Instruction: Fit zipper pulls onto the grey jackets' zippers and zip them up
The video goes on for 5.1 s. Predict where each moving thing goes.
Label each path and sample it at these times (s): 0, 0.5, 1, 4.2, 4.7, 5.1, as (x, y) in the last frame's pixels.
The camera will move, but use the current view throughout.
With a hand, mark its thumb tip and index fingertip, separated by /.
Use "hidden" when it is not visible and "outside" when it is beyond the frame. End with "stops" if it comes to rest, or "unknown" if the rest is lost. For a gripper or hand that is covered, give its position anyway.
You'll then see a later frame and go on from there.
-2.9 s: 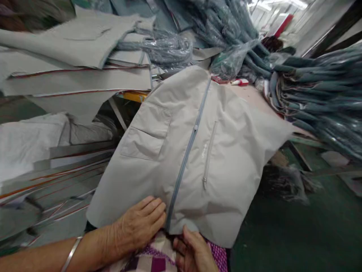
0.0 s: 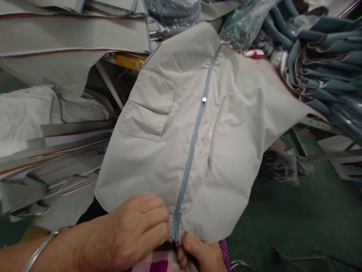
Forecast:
grey zipped jacket piece with patch pocket: (189, 140) (191, 138) (190, 137) (176, 125) (284, 155) hidden
left hand: (167, 232)/(164, 241) (163, 241)/(168, 241) (162, 240)/(168, 239) unknown

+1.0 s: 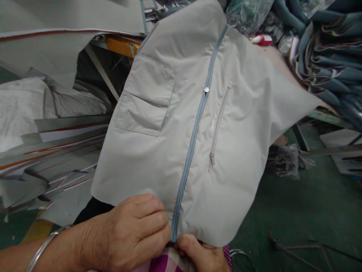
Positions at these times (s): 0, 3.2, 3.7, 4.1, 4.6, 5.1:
grey zipped jacket piece with patch pocket: (191, 132) (176, 120) (299, 152) hidden (252, 222) (194, 196)
right hand: (179, 227)/(173, 220) (215, 112)/(212, 117) outside unknown

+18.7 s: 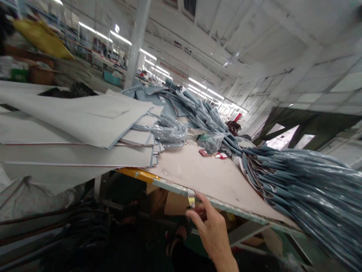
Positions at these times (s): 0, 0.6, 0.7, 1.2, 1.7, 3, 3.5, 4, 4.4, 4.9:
grey jacket panel with blue zipper edge: (90, 117) (90, 117) (90, 117) (90, 121) (94, 122) hidden hidden hidden outside outside
right hand: (191, 209)/(194, 195) (107, 149)/(113, 151) (107, 142)/(110, 148) (108, 139)/(109, 147) (104, 140)/(106, 148) unknown

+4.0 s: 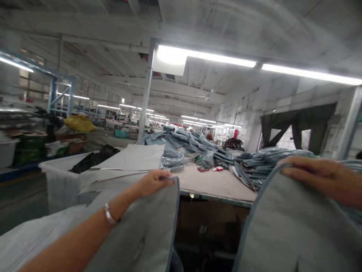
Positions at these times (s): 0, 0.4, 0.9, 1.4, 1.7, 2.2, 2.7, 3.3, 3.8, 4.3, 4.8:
grey jacket panel with blue zipper edge: (300, 230) (219, 231) (208, 216) (203, 209) (203, 208) (203, 208) (204, 210) (205, 211) stops
grey jacket panel with zip pocket: (139, 234) (173, 199) (186, 181) (185, 182) (185, 182) (185, 182) (186, 184) (187, 186) stops
left hand: (174, 182)/(171, 186) (183, 198)/(179, 203) (192, 191)/(187, 200) (192, 195)/(187, 202) stops
right hand: (271, 178)/(271, 179) (215, 199)/(215, 205) (199, 192)/(202, 199) (196, 197)/(200, 201) stops

